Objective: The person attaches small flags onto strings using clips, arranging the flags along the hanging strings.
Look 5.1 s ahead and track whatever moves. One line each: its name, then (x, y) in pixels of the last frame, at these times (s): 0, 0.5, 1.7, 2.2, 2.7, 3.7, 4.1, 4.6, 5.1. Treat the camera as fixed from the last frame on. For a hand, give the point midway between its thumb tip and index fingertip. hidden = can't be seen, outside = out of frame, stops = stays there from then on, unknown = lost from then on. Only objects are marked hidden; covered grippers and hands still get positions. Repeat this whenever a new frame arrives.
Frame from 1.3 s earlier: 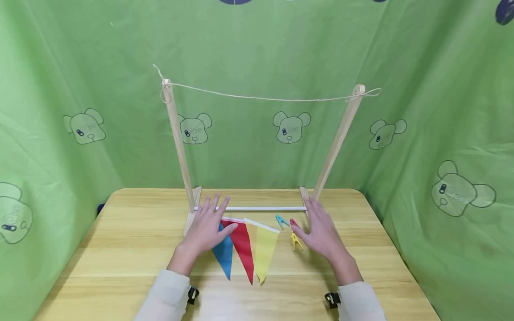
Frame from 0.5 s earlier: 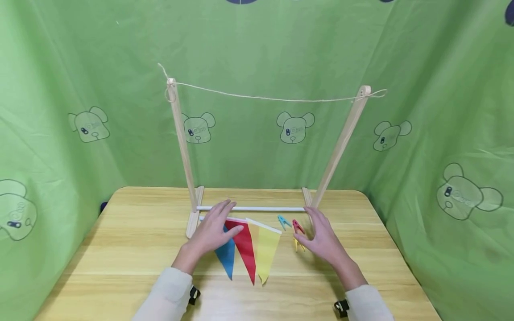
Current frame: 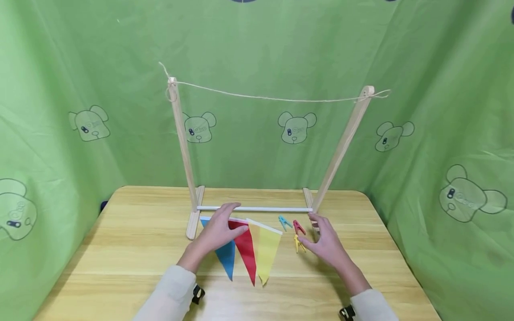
left hand: (257, 214) (260, 217) (264, 219) (265, 222) (267, 224) (267, 226) stops
right hand: (316, 224) (313, 232) (310, 243) stops

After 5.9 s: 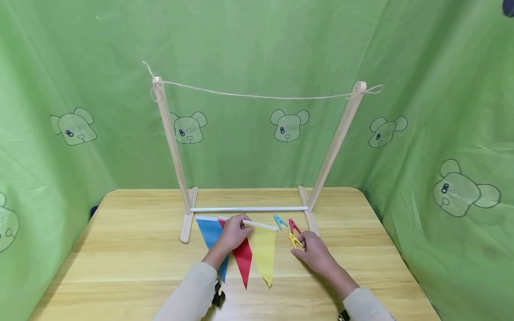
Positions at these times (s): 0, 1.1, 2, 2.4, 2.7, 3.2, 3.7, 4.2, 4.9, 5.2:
yellow triangular flag: (263, 246) (262, 246) (260, 242) (259, 237) (259, 232) (259, 225) (261, 217) (262, 209) (263, 197) (264, 191)
yellow clothespin: (295, 241) (296, 240) (297, 230) (298, 223) (297, 218) (300, 207) (302, 198) (304, 190) (308, 175) (312, 169)
left hand: (266, 226) (267, 224) (264, 221) (263, 218) (263, 215) (260, 212) (264, 206) (265, 198) (268, 183) (269, 178)
right hand: (308, 245) (310, 243) (311, 232) (312, 225) (311, 220) (314, 209) (317, 200) (320, 191) (324, 178) (327, 172)

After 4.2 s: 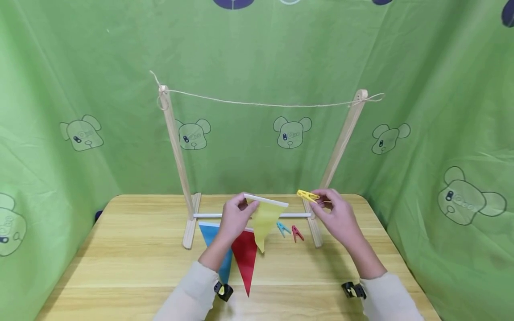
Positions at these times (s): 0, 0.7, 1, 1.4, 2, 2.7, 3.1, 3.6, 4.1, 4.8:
yellow triangular flag: (265, 216) (265, 204) (267, 197) (269, 192) (273, 184) (283, 175) (287, 169) (295, 158) (303, 148) hidden
yellow clothespin: (307, 196) (311, 182) (314, 176) (318, 167) (324, 157) (333, 142) (338, 134) (343, 122) (347, 112) hidden
left hand: (268, 204) (271, 189) (272, 184) (273, 179) (278, 169) (286, 159) (290, 151) (297, 139) (304, 129) unknown
right hand: (323, 198) (327, 184) (330, 179) (335, 171) (340, 158) (349, 144) (354, 135) (360, 123) (365, 113) unknown

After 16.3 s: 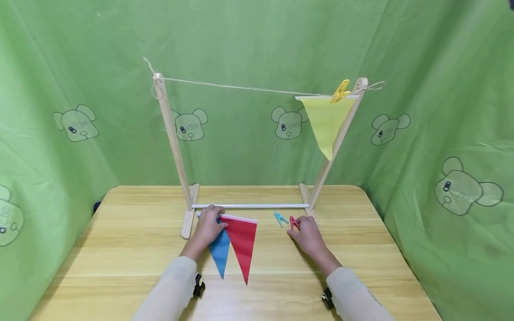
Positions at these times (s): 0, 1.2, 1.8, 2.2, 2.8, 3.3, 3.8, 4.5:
red clothespin: (294, 223) (294, 224) (294, 223) (295, 223) (295, 223) (297, 219) (297, 214) (295, 210)
right hand: (304, 226) (304, 227) (304, 228) (306, 228) (307, 227) (308, 223) (309, 217) (308, 213)

